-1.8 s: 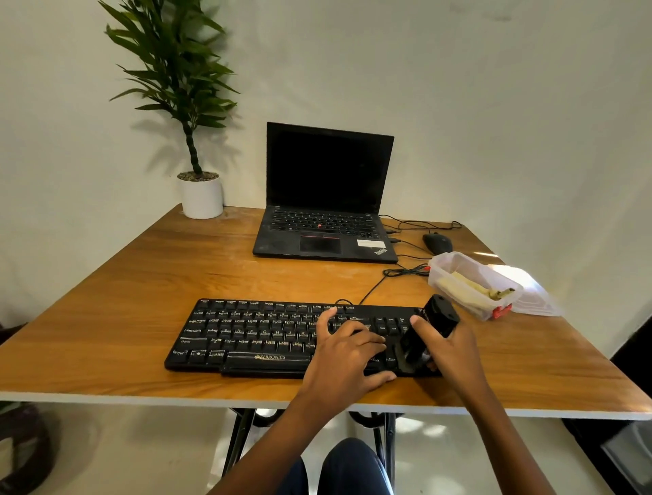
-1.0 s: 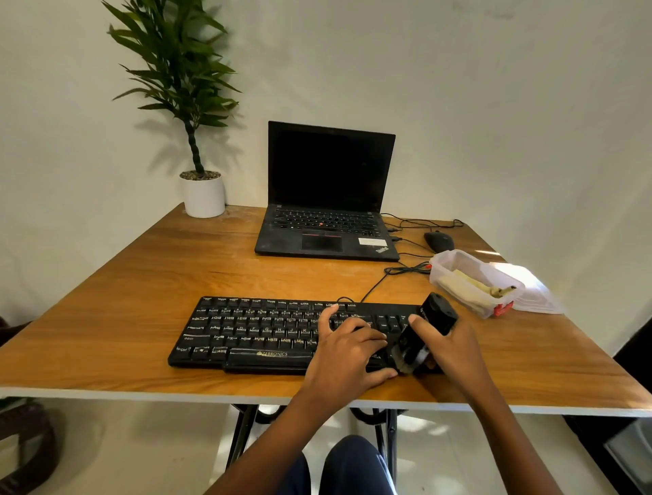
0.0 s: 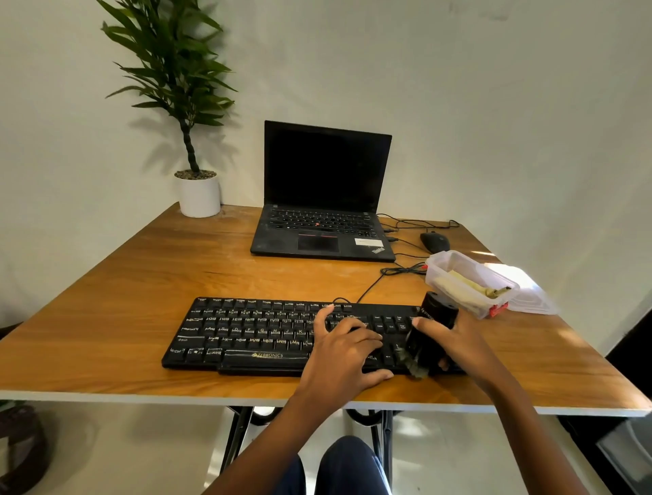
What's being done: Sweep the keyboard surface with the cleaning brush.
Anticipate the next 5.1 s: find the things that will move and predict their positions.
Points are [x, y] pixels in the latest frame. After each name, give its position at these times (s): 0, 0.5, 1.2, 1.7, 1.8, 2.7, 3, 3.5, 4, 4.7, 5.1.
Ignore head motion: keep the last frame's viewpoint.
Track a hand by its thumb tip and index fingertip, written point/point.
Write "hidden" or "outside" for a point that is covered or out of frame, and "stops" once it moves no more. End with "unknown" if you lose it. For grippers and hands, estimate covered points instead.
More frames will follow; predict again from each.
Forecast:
black cleaning brush: [429, 333] [424, 320] [417, 320] [428, 329] [434, 316] [399, 331] [385, 338] [384, 331] [392, 330] [385, 309] [387, 315]
left hand: [398, 371]/[383, 351] [398, 372]/[383, 351] [397, 371]/[383, 351] [397, 372]/[383, 352] [397, 373]/[383, 352] [336, 365]/[321, 341] stops
right hand: [411, 315]/[420, 317] [406, 302]/[415, 307] [404, 302]/[414, 306] [412, 306]/[421, 310] [423, 298]/[428, 302] [380, 324]/[385, 320] [364, 331]/[371, 324] [361, 317]/[370, 314] [370, 319]/[375, 319] [367, 301]/[370, 296] [377, 331]/[367, 313]

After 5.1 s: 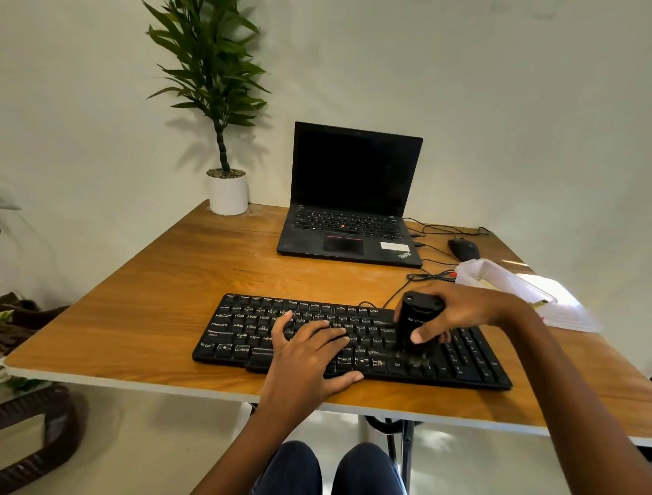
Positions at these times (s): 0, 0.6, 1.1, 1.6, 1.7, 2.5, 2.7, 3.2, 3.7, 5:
black cleaning brush: [418, 322] [380, 323] [388, 326] [384, 318] [387, 327] [414, 325] [428, 327] [413, 311] [411, 310] [405, 304]
left hand: [364, 371]/[347, 345] [363, 371]/[346, 347] [363, 371]/[346, 347] [364, 370]/[348, 346] [364, 372]/[348, 346] [364, 371]/[348, 346] [365, 372]/[348, 346] [391, 382]/[382, 359] [387, 378]/[381, 360] [383, 376]/[381, 359]
right hand: [408, 339]/[396, 319] [383, 341]/[365, 318] [385, 338]/[370, 319] [381, 334]/[371, 319] [381, 338]/[370, 322] [404, 344]/[393, 325] [414, 330]/[417, 319] [395, 301]/[406, 294] [394, 297]/[402, 294] [386, 291]/[392, 288]

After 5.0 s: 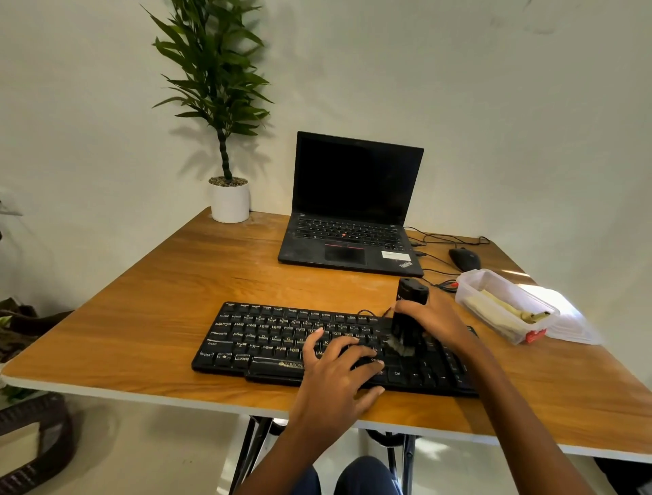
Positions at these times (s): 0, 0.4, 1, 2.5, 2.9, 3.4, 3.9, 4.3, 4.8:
black cleaning brush: [407, 315] [403, 316] [404, 317] [386, 294] [399, 292] [390, 299] [375, 290] [370, 289] [363, 294]
left hand: [385, 389]/[383, 371] [387, 388]/[383, 371] [386, 387]/[384, 370] [384, 390]/[381, 373] [307, 334]/[306, 310] [223, 299]/[234, 290] [223, 300]/[236, 296] stops
right hand: [388, 301]/[394, 298] [389, 299]/[395, 296] [390, 301]/[394, 298] [373, 282]/[379, 277] [387, 288]/[391, 279] [385, 313]/[381, 295] [374, 304]/[369, 282] [367, 303]/[363, 280] [361, 305]/[356, 284]

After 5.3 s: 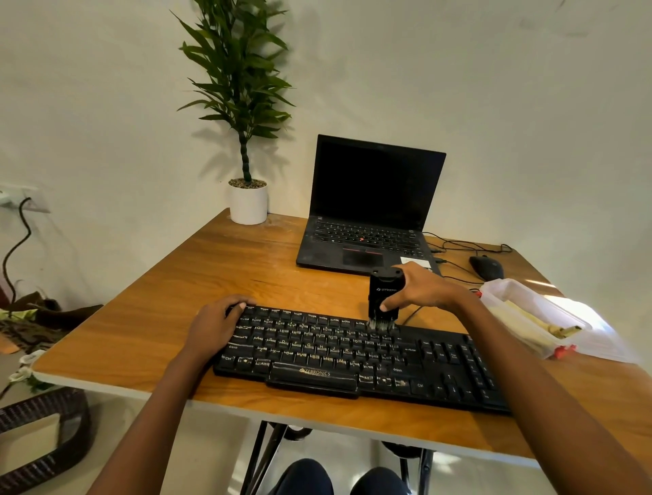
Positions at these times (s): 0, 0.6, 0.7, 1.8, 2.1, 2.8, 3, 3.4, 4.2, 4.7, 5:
black cleaning brush: [384, 298] [384, 301] [400, 305] [399, 301] [394, 304] [380, 299] [379, 297] [372, 295] [373, 297] [384, 299] [379, 298]
right hand: [383, 310]/[379, 289] [388, 316]/[380, 299] [402, 316]/[392, 299] [396, 314]/[389, 292] [391, 314]/[384, 293] [372, 308]/[369, 283] [370, 303]/[368, 280] [363, 304]/[361, 281] [368, 313]/[361, 286] [379, 312]/[374, 287] [373, 312]/[370, 285]

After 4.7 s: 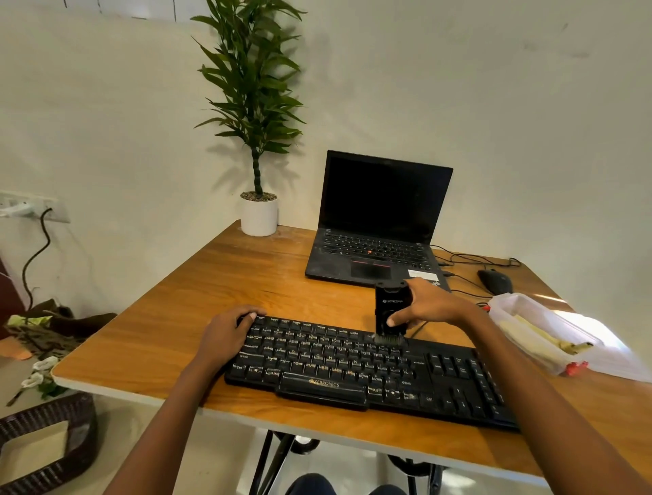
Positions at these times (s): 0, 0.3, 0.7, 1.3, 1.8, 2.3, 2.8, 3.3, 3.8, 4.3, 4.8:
black cleaning brush: [392, 311] [387, 311] [381, 307] [366, 305] [360, 308] [363, 307] [376, 309] [354, 308] [354, 303] [359, 305] [350, 304]
right hand: [388, 324]/[382, 299] [381, 324]/[379, 297] [375, 322]/[373, 295] [359, 317]/[358, 290] [352, 319]/[352, 292] [354, 320]/[354, 295] [370, 323]/[365, 297] [347, 323]/[347, 294] [347, 315]/[347, 288] [351, 316]/[354, 290] [342, 316]/[342, 290]

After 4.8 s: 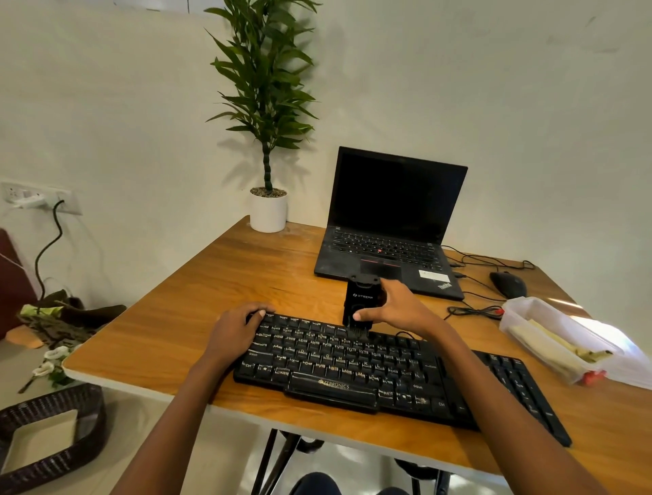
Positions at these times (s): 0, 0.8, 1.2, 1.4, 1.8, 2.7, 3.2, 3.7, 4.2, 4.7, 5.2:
black cleaning brush: [362, 304] [355, 301] [348, 305] [359, 304] [351, 306] [339, 301] [351, 302] [334, 303] [341, 303] [345, 304] [358, 307]
right hand: [353, 315]/[353, 289] [345, 312]/[346, 287] [340, 317]/[341, 288] [354, 320]/[349, 292] [346, 318]/[345, 291] [330, 311]/[336, 288] [342, 311]/[346, 288] [328, 317]/[329, 288] [335, 315]/[335, 289] [336, 315]/[338, 291] [350, 320]/[350, 294]

